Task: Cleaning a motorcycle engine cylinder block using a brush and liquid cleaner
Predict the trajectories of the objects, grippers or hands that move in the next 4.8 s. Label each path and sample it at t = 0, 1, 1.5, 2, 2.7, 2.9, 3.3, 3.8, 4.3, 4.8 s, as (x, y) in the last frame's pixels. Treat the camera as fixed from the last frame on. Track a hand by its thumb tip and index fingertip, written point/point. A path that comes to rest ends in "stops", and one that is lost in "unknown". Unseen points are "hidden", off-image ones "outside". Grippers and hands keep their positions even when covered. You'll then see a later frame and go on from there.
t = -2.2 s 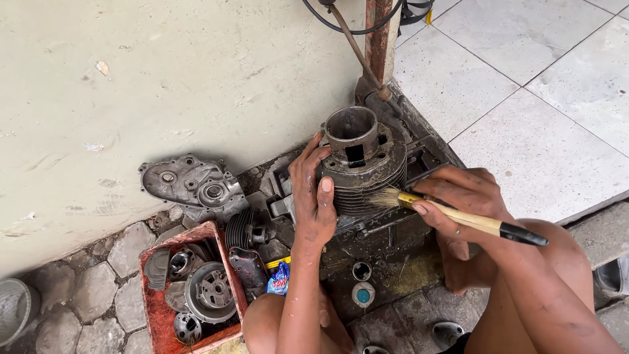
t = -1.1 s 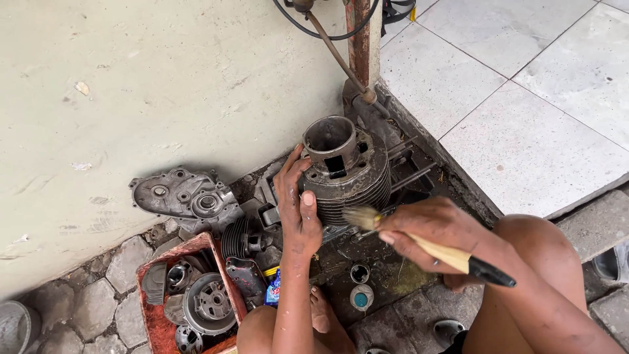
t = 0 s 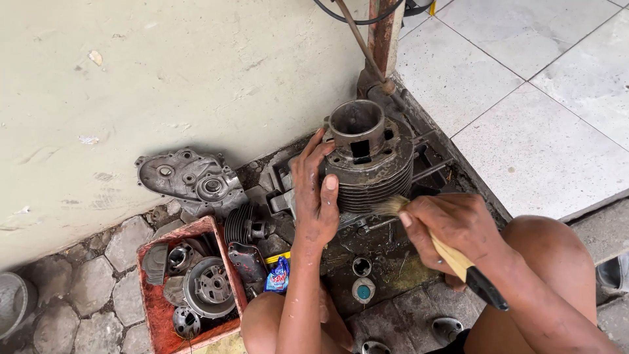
wooden-handled paintbrush with black tip: (444, 252) (393, 286) (361, 264) (393, 260) (486, 196) (500, 186) (485, 190) (506, 193) (510, 164) (473, 236)
left hand: (330, 178)/(334, 145) (328, 179)/(333, 148) (308, 181)/(334, 145) (318, 180)/(335, 144) stops
right hand: (406, 216)/(407, 226) (363, 247)/(362, 243) (337, 230)/(335, 231) (368, 230)/(360, 229) (433, 186)/(430, 188) (444, 167)/(444, 176) (437, 162)/(436, 174) (460, 176)/(445, 180) (471, 130)/(464, 144) (420, 202)/(413, 210)

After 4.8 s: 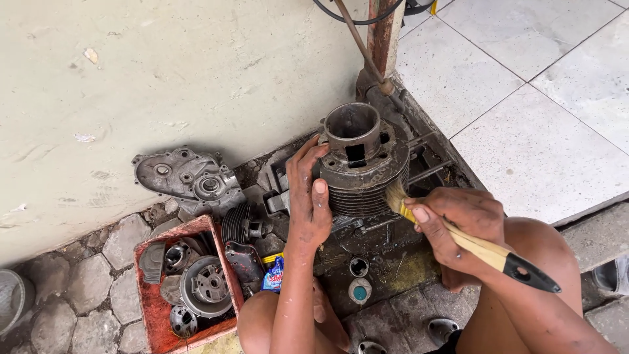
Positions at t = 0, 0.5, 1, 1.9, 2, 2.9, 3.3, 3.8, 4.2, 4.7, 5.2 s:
wooden-handled paintbrush with black tip: (470, 243) (455, 253) (493, 196) (496, 178) (499, 191) (485, 193) (462, 242) (482, 212) (447, 263) (472, 221) (473, 244)
left hand: (317, 183)/(328, 148) (316, 185)/(322, 144) (341, 199)/(315, 148) (374, 208)/(338, 166) (374, 207)/(339, 164) (372, 210)/(336, 167) (374, 210)/(338, 163) (376, 209)/(338, 163) (368, 207)/(339, 162) (373, 207)/(337, 165) (373, 206)/(337, 165)
right hand: (416, 208)/(409, 216) (403, 217)/(403, 231) (441, 169)/(435, 175) (441, 148)/(443, 175) (438, 164)/(439, 189) (437, 164)/(434, 176) (418, 224)/(417, 233) (443, 182)/(448, 197) (411, 240)/(410, 248) (441, 181)/(440, 197) (425, 216)/(425, 228)

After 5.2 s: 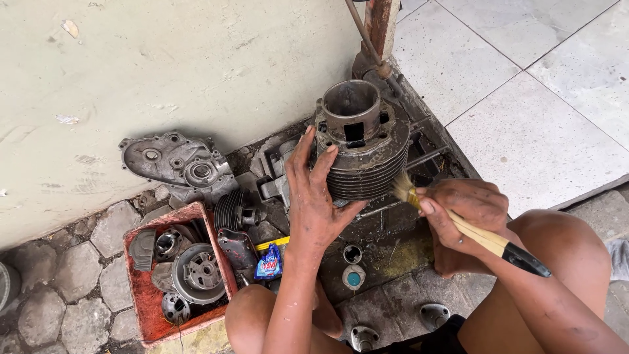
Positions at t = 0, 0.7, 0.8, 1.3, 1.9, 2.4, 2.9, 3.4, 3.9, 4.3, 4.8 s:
wooden-handled paintbrush with black tip: (470, 229) (498, 150) (482, 148) (430, 126) (417, 106) (431, 123) (442, 151) (438, 109) (438, 127) (452, 130) (451, 152)
left hand: (369, 191)/(333, 148) (371, 192)/(333, 147) (383, 199)/(334, 147) (351, 171)/(324, 138) (323, 159)/(329, 143) (332, 168)/(326, 142) (323, 147)/(318, 138) (344, 163)/(329, 142) (324, 138)/(327, 119) (322, 145)/(325, 121) (339, 167)/(310, 125)
right hand: (422, 201)/(421, 213) (477, 121)/(464, 105) (461, 115)/(448, 100) (416, 93)/(391, 79) (409, 75)/(384, 69) (432, 89)/(397, 79) (452, 127)/(428, 103) (435, 82)/(411, 69) (443, 102)/(417, 82) (460, 109)/(425, 87) (455, 134)/(433, 107)

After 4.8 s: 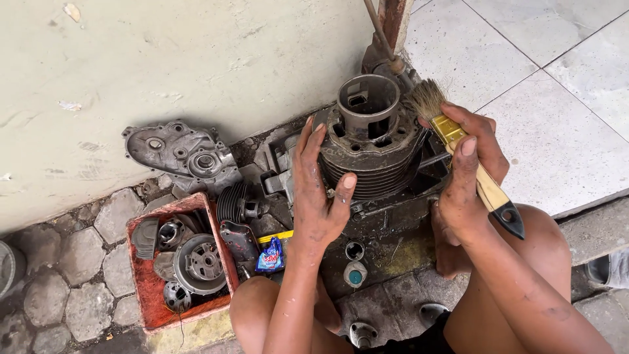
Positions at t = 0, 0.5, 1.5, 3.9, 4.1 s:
wooden-handled paintbrush with black tip: (469, 162) (473, 185) (471, 199) (385, 239) (383, 220)
left hand: (349, 172)/(321, 126) (353, 183)/(320, 136) (359, 182)/(326, 138) (357, 271)/(357, 268) (380, 292)/(368, 249)
right hand: (475, 144)/(451, 112) (464, 163)/(445, 125) (413, 165)/(409, 177) (366, 247)/(365, 233) (364, 228)/(366, 219)

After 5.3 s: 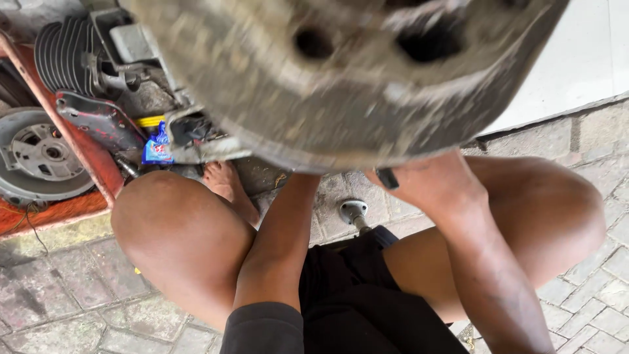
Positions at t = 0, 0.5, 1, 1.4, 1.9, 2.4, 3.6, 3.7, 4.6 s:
wooden-handled paintbrush with black tip: (381, 174) (381, 157) (469, 214) (615, 236) (621, 234) outside (502, 237) (460, 280) (431, 272)
plastic bottle with blue cap: hidden hidden (334, 211) hidden hidden hidden outside outside outside
left hand: (339, 160)/(336, 144) (357, 169)/(337, 160) (330, 202)/(334, 155) outside/(248, 298) (92, 234)/(2, 130) unknown
right hand: (359, 145)/(360, 137) (364, 149)/(366, 143) (400, 217)/(381, 180) (554, 181)/(500, 162) (558, 161)/(510, 150) (553, 158)/(511, 141) (622, 161)/(556, 182) (464, 232)/(433, 226) (422, 222)/(408, 203)

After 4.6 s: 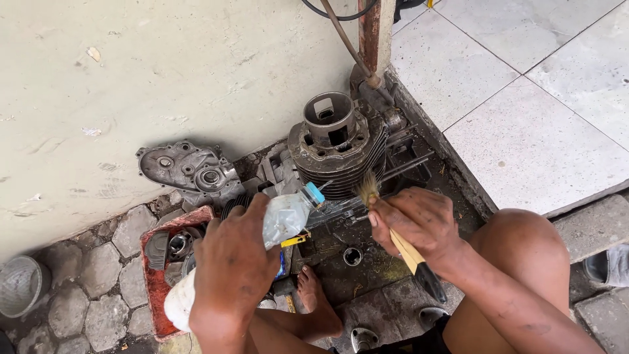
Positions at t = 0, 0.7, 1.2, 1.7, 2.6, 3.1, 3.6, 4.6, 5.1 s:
wooden-handled paintbrush with black tip: (401, 243) (426, 218) (406, 233) (416, 230) (383, 253) (380, 259) (381, 262) (391, 245) (394, 238)
plastic bottle with blue cap: (246, 251) (259, 210) (283, 184) (288, 174) (287, 180) (289, 177) (288, 185) stops
left hand: (275, 249)/(268, 205) (285, 216)/(271, 190) (304, 197)/(298, 157) (307, 185)/(295, 147) (310, 186)/(285, 155) stops
right hand: (381, 212)/(378, 209) (397, 190)/(395, 197) (384, 197)/(382, 199) (407, 178)/(418, 176) (361, 222)/(363, 222) (362, 223)/(360, 222) (357, 233)/(357, 222) (370, 219)/(367, 212) (375, 208)/(372, 202)

